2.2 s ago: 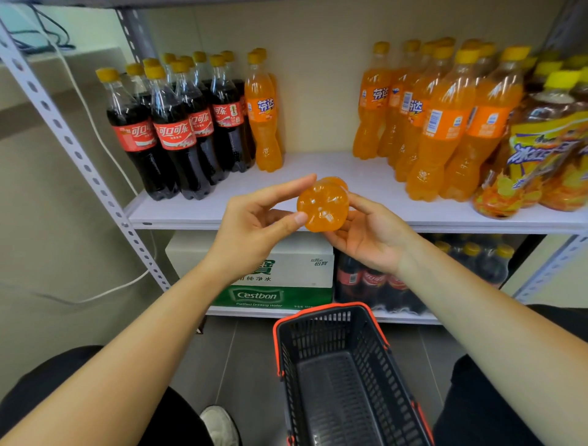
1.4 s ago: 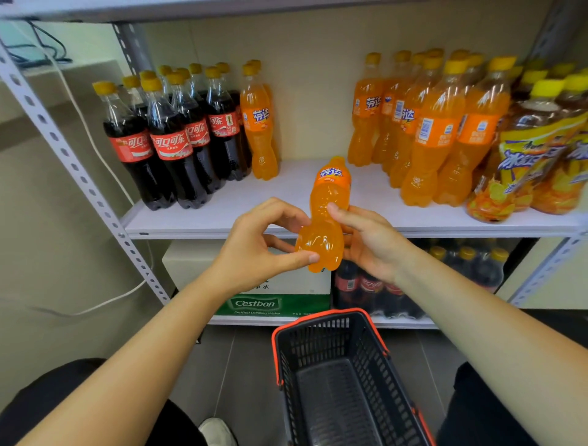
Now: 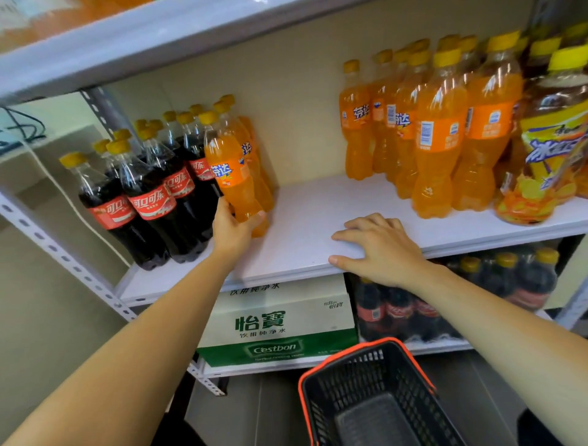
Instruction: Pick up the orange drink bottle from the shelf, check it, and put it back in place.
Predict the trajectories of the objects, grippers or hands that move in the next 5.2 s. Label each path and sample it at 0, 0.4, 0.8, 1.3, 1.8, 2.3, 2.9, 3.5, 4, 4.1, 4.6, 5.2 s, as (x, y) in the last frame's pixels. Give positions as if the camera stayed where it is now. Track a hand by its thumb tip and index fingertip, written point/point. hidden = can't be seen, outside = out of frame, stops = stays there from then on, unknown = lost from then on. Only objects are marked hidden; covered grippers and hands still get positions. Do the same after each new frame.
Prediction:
orange Fanta bottle: (356, 121) (356, 121) (352, 120) (351, 118) (323, 140) (337, 229) (372, 291) (364, 298) (352, 302) (352, 302) (354, 305) (368, 309)
left hand: (263, 215)/(240, 200) (270, 216)/(242, 200) (285, 250)/(275, 244) (291, 251)/(276, 241) (291, 251)/(277, 242) (317, 234)/(310, 209) (358, 255)/(347, 229) (358, 257)/(338, 227) (345, 263)/(329, 226) (341, 261)/(325, 228) (352, 282)/(336, 229) (352, 280)/(337, 226)
right hand: (331, 256)/(332, 232) (331, 251)/(334, 231) (340, 176)/(359, 149) (334, 157)/(378, 129) (330, 167)/(343, 151) (347, 249)/(362, 233) (367, 302)/(368, 268) (355, 307)/(360, 270) (353, 316)/(353, 273) (357, 312)/(350, 272) (353, 333)/(348, 283) (356, 324)/(357, 277)

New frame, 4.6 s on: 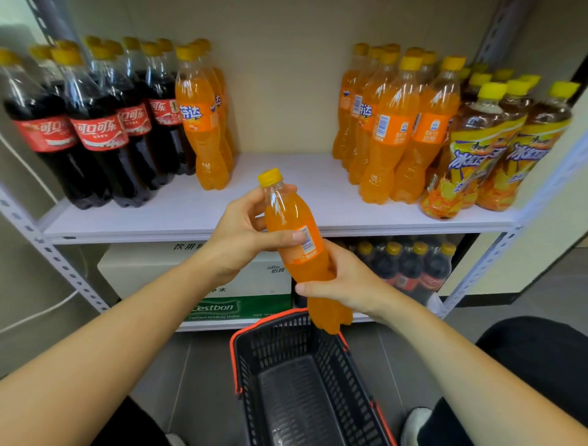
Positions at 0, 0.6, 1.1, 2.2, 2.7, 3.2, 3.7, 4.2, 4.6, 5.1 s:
orange Fanta bottle: (301, 250) (311, 253) (311, 262) (310, 264) (297, 282) (326, 221) (293, 214) (288, 217) (296, 218) (278, 191)
left hand: (301, 237)/(294, 191) (301, 236)/(295, 190) (296, 213)/(294, 184) (287, 213)/(299, 194) (283, 205)/(286, 181) (306, 265)/(309, 200) (280, 236)/(280, 187) (279, 249)/(278, 187) (278, 232)/(280, 213) (286, 252)/(276, 230)
right hand: (293, 285)/(295, 245) (297, 275)/(304, 238) (292, 269)/(300, 236) (297, 275)/(302, 241) (293, 294)/(292, 250) (329, 204)/(319, 201) (307, 206)/(294, 201) (304, 203)/(282, 206) (303, 207)/(292, 199) (274, 217)/(303, 165)

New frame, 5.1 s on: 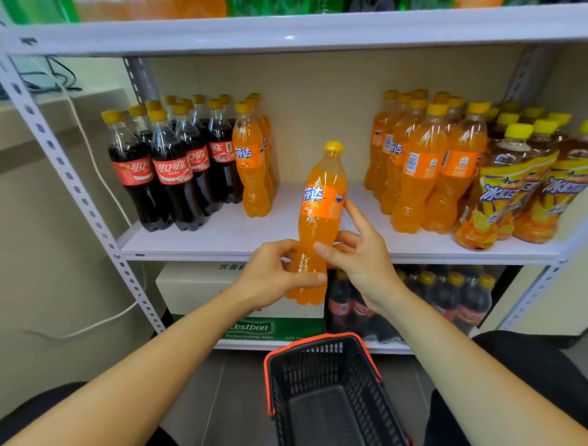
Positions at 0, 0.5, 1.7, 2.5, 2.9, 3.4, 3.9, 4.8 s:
orange Fanta bottle: (320, 221) (249, 173) stops
orange Fanta bottle: (420, 168) (420, 168) (372, 193) (350, 217) (353, 216) (347, 221) (357, 228) (371, 245)
left hand: (324, 274)/(315, 254) (274, 215)/(260, 205) (291, 221)/(285, 216) (341, 206)/(341, 197) (347, 211)/(336, 190) (329, 197)/(332, 189) (348, 207)/(343, 184) (343, 227)/(346, 193)
right hand: (315, 242)/(340, 198) (379, 221)/(419, 208) (351, 229)/(358, 214) (347, 253)/(344, 241) (343, 252)/(355, 235) (337, 251)/(350, 232) (340, 257)/(359, 228) (345, 257)/(355, 224)

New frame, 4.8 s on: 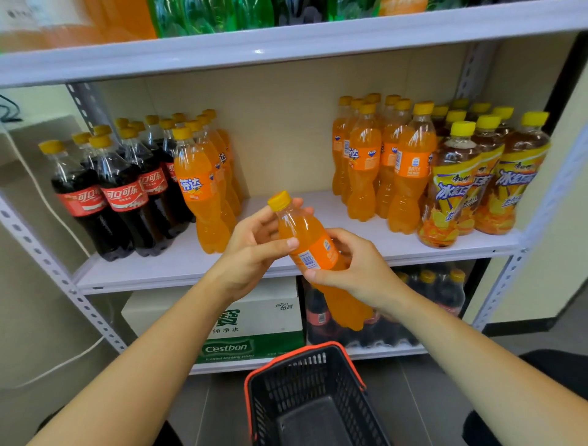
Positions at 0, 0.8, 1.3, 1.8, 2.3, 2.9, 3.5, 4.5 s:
orange Fanta bottle: (318, 259) (310, 285) (309, 295) (315, 286) (340, 235) (321, 240) (307, 226) (245, 169)
left hand: (296, 242)/(299, 205) (295, 222)/(299, 199) (293, 235)/(310, 228) (299, 230)/(295, 198) (327, 278)/(317, 216) (293, 260)/(292, 216) (284, 285)/(279, 240) (213, 228)/(200, 214)
right hand: (303, 271)/(312, 235) (292, 301)/(298, 254) (298, 312)/(301, 253) (299, 292)/(305, 254) (355, 198)/(345, 204) (355, 192)/(336, 205) (314, 212)/(324, 199) (252, 210)/(257, 183)

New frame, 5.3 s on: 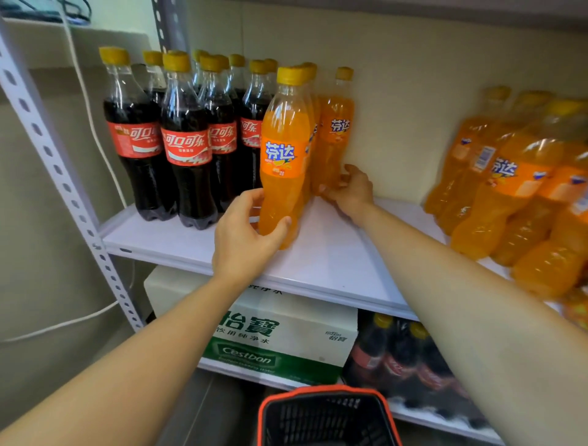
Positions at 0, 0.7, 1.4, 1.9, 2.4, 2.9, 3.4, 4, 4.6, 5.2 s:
orange Fanta bottle: (513, 179) (513, 180) (506, 212) (474, 304) (438, 315) (430, 316) (436, 317) (435, 322) (435, 325) (494, 370)
left hand: (287, 217)/(269, 193) (292, 261)/(268, 211) (445, 252)/(427, 216) (474, 269)/(459, 248) (426, 265)/(425, 246) (406, 269)/(410, 235) (403, 270)/(416, 228) (409, 260)/(416, 223) (418, 282)/(415, 227) (500, 333)/(496, 255)
right hand: (318, 187)/(341, 170) (464, 217)/(514, 211) (467, 252)/(490, 235) (438, 349)/(449, 310) (432, 351)/(405, 314) (452, 331)/(402, 313) (452, 336)/(413, 312) (442, 349)/(406, 315) (450, 343)/(419, 310) (428, 375)/(467, 301)

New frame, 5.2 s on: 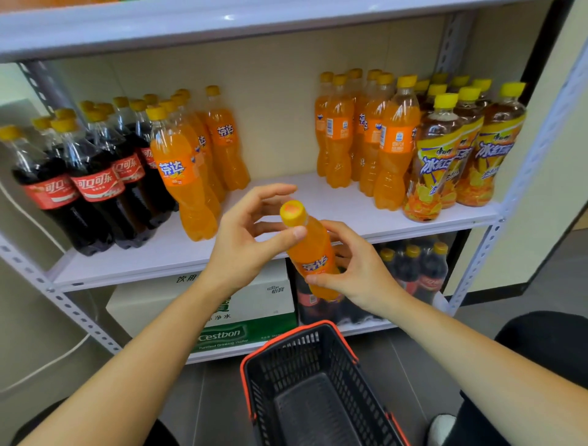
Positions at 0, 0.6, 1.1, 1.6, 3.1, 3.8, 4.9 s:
orange Fanta bottle: (311, 251) (325, 269) (323, 279) (331, 250) (314, 227) (278, 172) (226, 145)
left hand: (305, 230)/(294, 190) (309, 246)/(305, 248) (299, 237)/(305, 214) (307, 266)/(310, 225) (298, 261)/(289, 240) (245, 234)/(236, 218) (210, 221)/(185, 212)
right hand: (305, 276)/(314, 224) (325, 296)/(326, 242) (321, 300)/(319, 246) (335, 244)/(330, 223) (314, 229)/(320, 205) (266, 213)/(280, 175) (230, 185)/(241, 174)

